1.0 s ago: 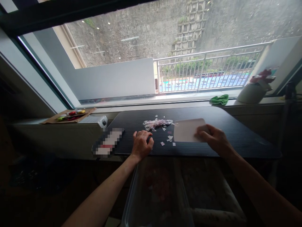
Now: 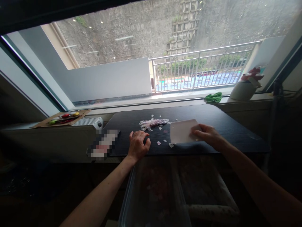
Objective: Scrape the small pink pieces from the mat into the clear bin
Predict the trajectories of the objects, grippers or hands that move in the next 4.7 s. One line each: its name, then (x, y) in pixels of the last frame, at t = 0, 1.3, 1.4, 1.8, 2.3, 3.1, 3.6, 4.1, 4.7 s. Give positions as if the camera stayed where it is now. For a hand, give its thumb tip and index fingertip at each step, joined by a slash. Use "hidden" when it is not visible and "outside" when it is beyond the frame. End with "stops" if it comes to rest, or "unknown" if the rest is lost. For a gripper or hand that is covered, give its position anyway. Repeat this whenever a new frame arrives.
white plastic scraper: (184, 131) (188, 137) (189, 137) (195, 139) (162, 132) (180, 141) (195, 136) (202, 140) (206, 141)
left hand: (148, 139)/(149, 137) (173, 156)/(175, 154) (174, 155)/(176, 154) (164, 145)/(167, 143) (144, 136)/(147, 135) (146, 137)/(148, 135) stops
right hand: (192, 131)/(191, 130) (195, 138)/(193, 133) (196, 138)/(194, 133) (202, 138)/(199, 133) (168, 133)/(169, 128) (185, 141)/(184, 139) (202, 138)/(201, 135) (211, 142)/(208, 138) (213, 143)/(211, 139)

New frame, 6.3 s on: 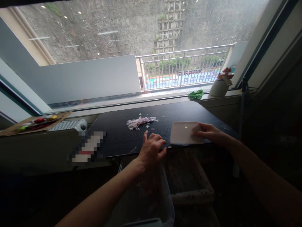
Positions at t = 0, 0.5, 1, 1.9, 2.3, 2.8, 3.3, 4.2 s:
white plastic scraper: (185, 133) (185, 129) (175, 124) (156, 119) (169, 120) (156, 126) (178, 124) (184, 129)
left hand: (164, 148)/(165, 146) (171, 149)/(170, 150) (176, 157)/(175, 156) (129, 137)/(131, 136) (129, 138)/(131, 136) (129, 138)/(131, 136) (129, 137)/(131, 137) (135, 139)/(136, 137)
right hand: (191, 134)/(190, 130) (190, 132)/(189, 128) (180, 125)/(179, 124) (162, 121)/(161, 120) (174, 123)/(174, 121) (162, 127)/(162, 125) (182, 126)/(183, 123) (189, 129)/(188, 127)

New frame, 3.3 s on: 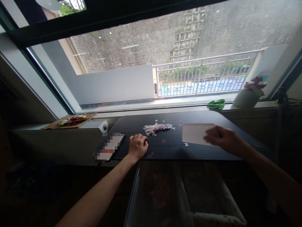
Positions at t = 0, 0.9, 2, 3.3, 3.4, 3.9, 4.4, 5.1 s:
white plastic scraper: (198, 134) (205, 141) (200, 142) (213, 146) (212, 147) (201, 145) (204, 145) (172, 144)
left hand: (146, 142)/(147, 141) (151, 144)/(152, 142) (152, 144)/(152, 142) (152, 144)/(152, 142) (151, 144)/(152, 142) (175, 156)/(175, 153) (172, 155)/(173, 153) (147, 145)/(149, 145)
right hand: (202, 137)/(204, 134) (210, 142)/(210, 138) (206, 145)/(205, 140) (221, 148)/(218, 143) (220, 149)/(217, 144) (208, 148)/(206, 142) (211, 148)/(209, 143) (178, 146)/(177, 141)

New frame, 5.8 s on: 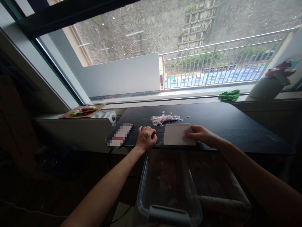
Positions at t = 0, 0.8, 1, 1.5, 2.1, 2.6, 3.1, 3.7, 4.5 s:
white plastic scraper: (179, 134) (178, 135) (173, 137) (181, 131) (183, 133) (187, 132) (184, 135) (199, 124) (196, 119)
right hand: (185, 137)/(184, 133) (183, 138)/(183, 134) (179, 139)/(179, 135) (185, 132)/(184, 129) (189, 136)/(189, 135) (192, 134)/(194, 134) (190, 136)/(191, 137) (202, 126)/(204, 126) (199, 121)/(200, 122)

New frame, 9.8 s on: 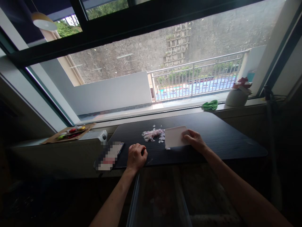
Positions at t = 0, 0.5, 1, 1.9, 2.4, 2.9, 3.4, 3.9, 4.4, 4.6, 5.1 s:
white plastic scraper: (176, 137) (177, 137) (179, 136) (186, 135) (189, 140) (193, 143) (194, 144) (200, 146) (195, 144) (183, 138) (183, 143)
right hand: (183, 136)/(183, 136) (184, 135)/(183, 136) (186, 135)/(185, 135) (191, 136)/(191, 135) (194, 139)/(193, 136) (200, 143)/(198, 138) (201, 144)/(200, 140) (206, 146)/(204, 141) (200, 144)/(198, 140) (189, 140)/(190, 136) (190, 143)/(190, 140)

